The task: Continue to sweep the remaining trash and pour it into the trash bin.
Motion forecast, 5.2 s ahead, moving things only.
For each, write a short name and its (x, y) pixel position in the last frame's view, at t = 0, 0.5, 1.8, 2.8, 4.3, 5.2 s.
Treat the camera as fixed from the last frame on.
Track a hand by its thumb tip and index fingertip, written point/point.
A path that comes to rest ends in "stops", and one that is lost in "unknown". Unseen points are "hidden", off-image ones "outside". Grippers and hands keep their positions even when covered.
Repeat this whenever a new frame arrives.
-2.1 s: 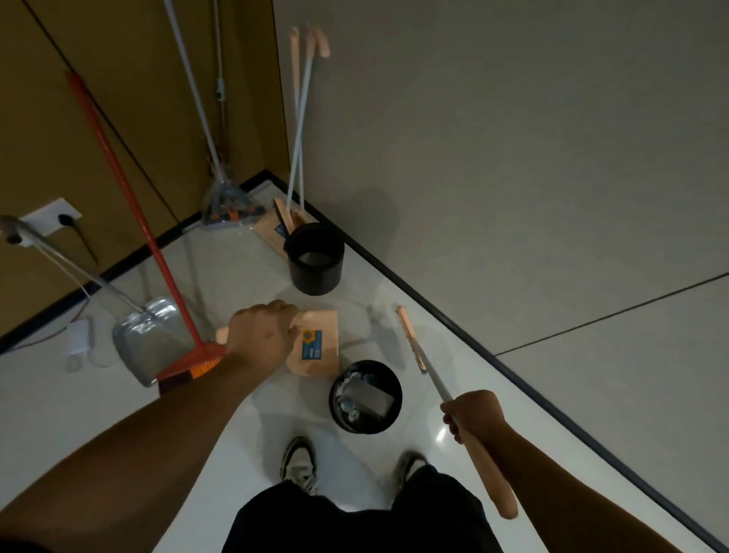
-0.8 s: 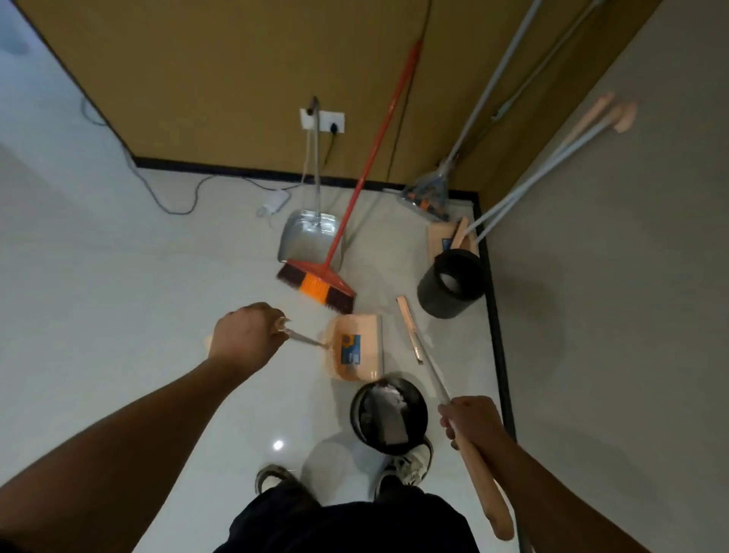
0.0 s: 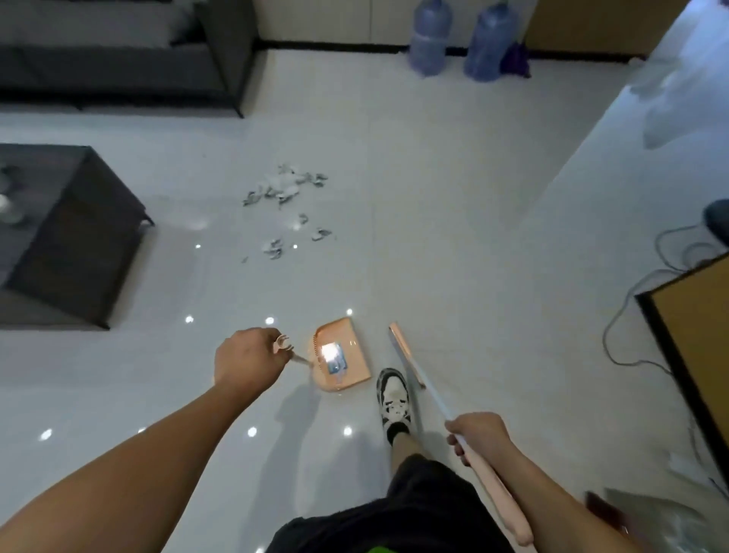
peach long-handled dustpan: (335, 357) (262, 256) (169, 153) (161, 166) (189, 72) (170, 79)
peach broom with gray shaft: (439, 402) (366, 250) (247, 159) (230, 154) (268, 74) (218, 107)
pile of crumpled paper scraps: (285, 187) (285, 187) (285, 187) (285, 187) (281, 188) (244, 223)
left hand: (286, 348)/(281, 352) (194, 246)/(192, 260) (127, 151)/(121, 156) (116, 169)/(112, 174) (157, 63)/(150, 68) (145, 73)/(140, 78)
right hand: (448, 433)/(453, 438) (375, 260)/(381, 263) (252, 167)/(251, 166) (242, 163)/(240, 157) (271, 84)/(270, 77) (229, 103)/(237, 112)

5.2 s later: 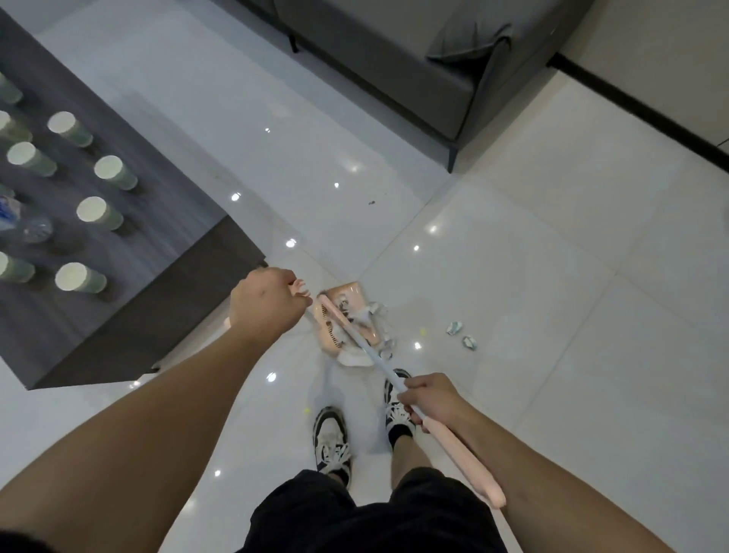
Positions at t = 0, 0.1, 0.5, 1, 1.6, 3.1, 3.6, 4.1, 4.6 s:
peach long-handled dustpan: (339, 322) (334, 330) (347, 337) (361, 331) (322, 345) (280, 462) outside outside outside
peach broom with gray shaft: (387, 372) (386, 381) (472, 365) (472, 368) (407, 374) (405, 379) (360, 525) outside outside
pile of crumpled paper scraps: (355, 336) (352, 342) (367, 338) (375, 338) (344, 345) (291, 429) outside outside outside
left hand: (307, 295)/(295, 298) (294, 305)/(281, 309) (293, 310)/(282, 319) (308, 317)/(295, 317) (282, 323)/(269, 325) (180, 543)/outside outside outside outside
right hand: (404, 403)/(411, 395) (401, 414)/(402, 410) (474, 392)/(476, 385) (470, 397)/(480, 392) (420, 399)/(419, 388) (422, 400)/(423, 400) (388, 541)/(381, 531) outside outside

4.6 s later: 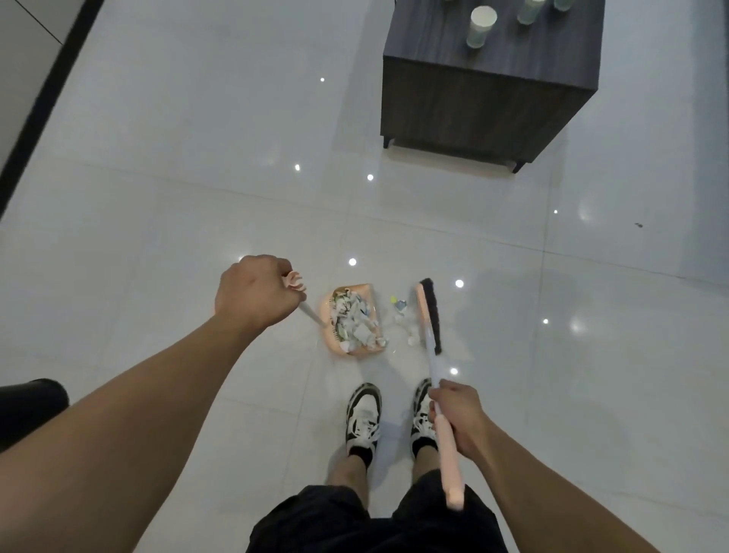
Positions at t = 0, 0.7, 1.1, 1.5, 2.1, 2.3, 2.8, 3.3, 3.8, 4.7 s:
peach long-handled dustpan: (346, 320) (298, 335) (91, 410) outside outside outside outside outside outside outside
peach broom with gray shaft: (435, 371) (364, 350) (200, 357) outside outside outside outside outside outside outside
pile of crumpled paper scraps: (354, 320) (303, 332) (98, 400) outside outside outside outside outside outside outside
left hand: (295, 288)/(285, 290) (222, 333)/(206, 350) outside outside outside outside outside outside outside outside
right hand: (430, 401)/(437, 408) (375, 369)/(375, 365) (223, 363)/(219, 359) outside outside outside outside outside outside outside

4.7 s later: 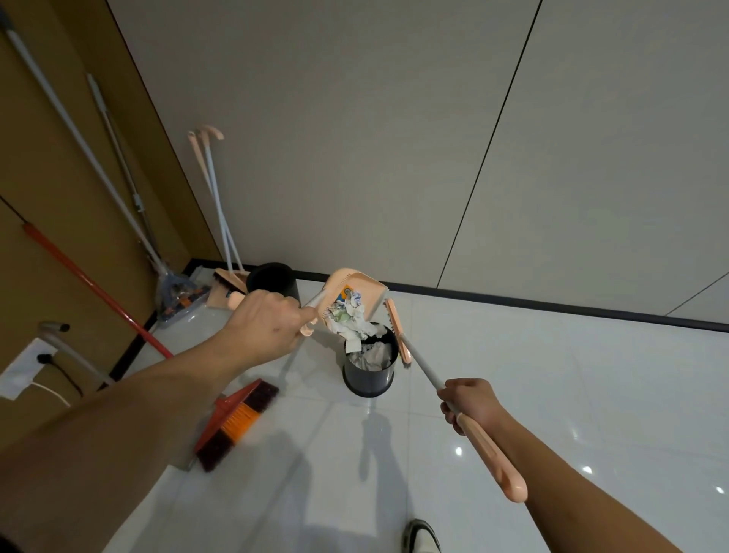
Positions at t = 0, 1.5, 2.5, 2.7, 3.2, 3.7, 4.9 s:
peach long-handled dustpan: (347, 300) (339, 279) (343, 202) (334, 216) (320, 216) (329, 218) (317, 227)
peach broom with gray shaft: (431, 375) (419, 358) (416, 275) (400, 274) (364, 247) (385, 245) (371, 247)
pile of crumpled paper scraps: (353, 322) (365, 347) stops
left hand: (294, 334)/(294, 322) (274, 310)/(276, 298) (318, 177)/(312, 175) (314, 198)/(308, 197) (302, 202)/(296, 200) (297, 213)/(292, 210) (290, 213)/(285, 212)
right hand: (445, 403)/(448, 402) (428, 383)/(429, 384) (419, 284)/(418, 286) (399, 282)/(398, 282) (366, 253)/(366, 256) (388, 253)/(387, 255) (377, 255)/(378, 258)

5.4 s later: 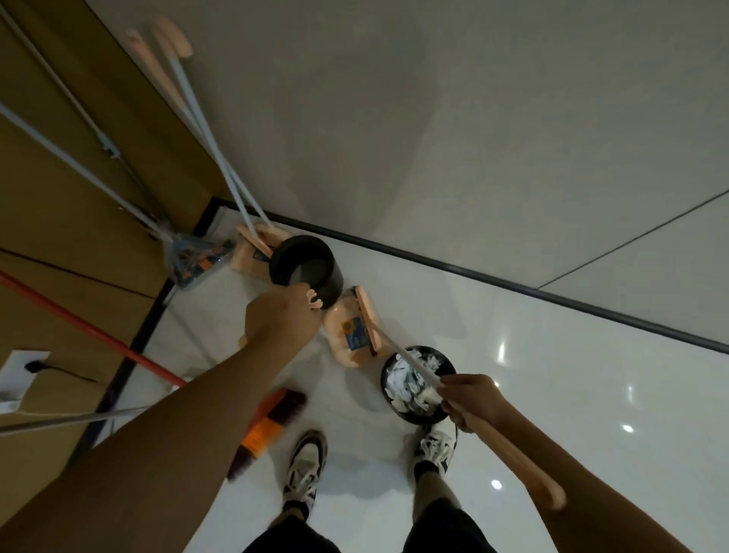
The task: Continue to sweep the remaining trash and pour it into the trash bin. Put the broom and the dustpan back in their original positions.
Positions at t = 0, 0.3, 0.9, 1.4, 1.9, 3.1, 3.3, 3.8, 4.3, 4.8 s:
peach long-handled dustpan: (351, 330) (315, 355) outside outside outside outside hidden hidden hidden hidden
peach broom with gray shaft: (418, 367) (410, 401) (471, 550) outside outside outside hidden hidden hidden hidden
left hand: (311, 301)/(302, 304) (274, 320)/(267, 323) (191, 463)/(173, 439) outside outside outside unknown
right hand: (442, 395)/(441, 390) (412, 434)/(416, 418) outside outside outside outside unknown

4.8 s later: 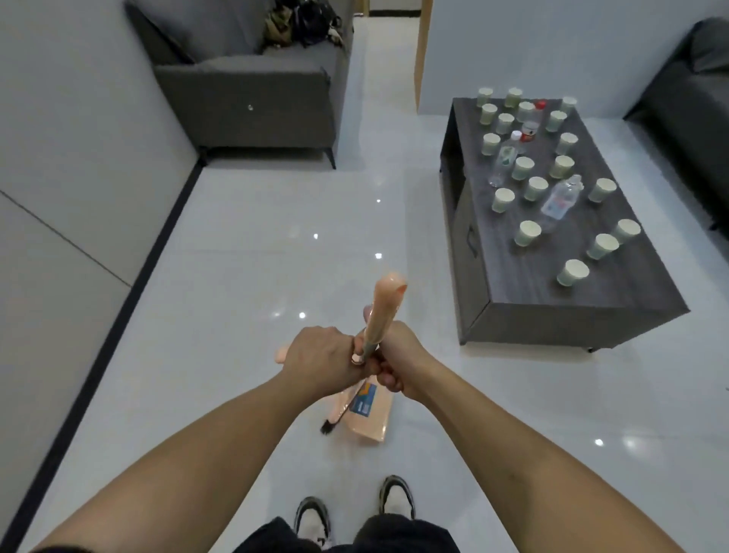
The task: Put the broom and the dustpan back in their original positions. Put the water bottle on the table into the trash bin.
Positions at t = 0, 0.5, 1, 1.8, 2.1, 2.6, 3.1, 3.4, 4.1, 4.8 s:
peach long-handled dustpan: (366, 408) (178, 453) outside outside outside outside outside outside outside hidden
peach broom with gray shaft: (364, 359) (137, 376) outside outside outside outside outside outside outside hidden
left hand: (379, 362)/(342, 363) (141, 376)/(132, 389) outside outside outside outside outside outside outside (351, 163)/(365, 153)
right hand: (364, 310)/(358, 351) (84, 333)/(98, 380) outside outside outside outside outside outside outside (353, 187)/(386, 188)

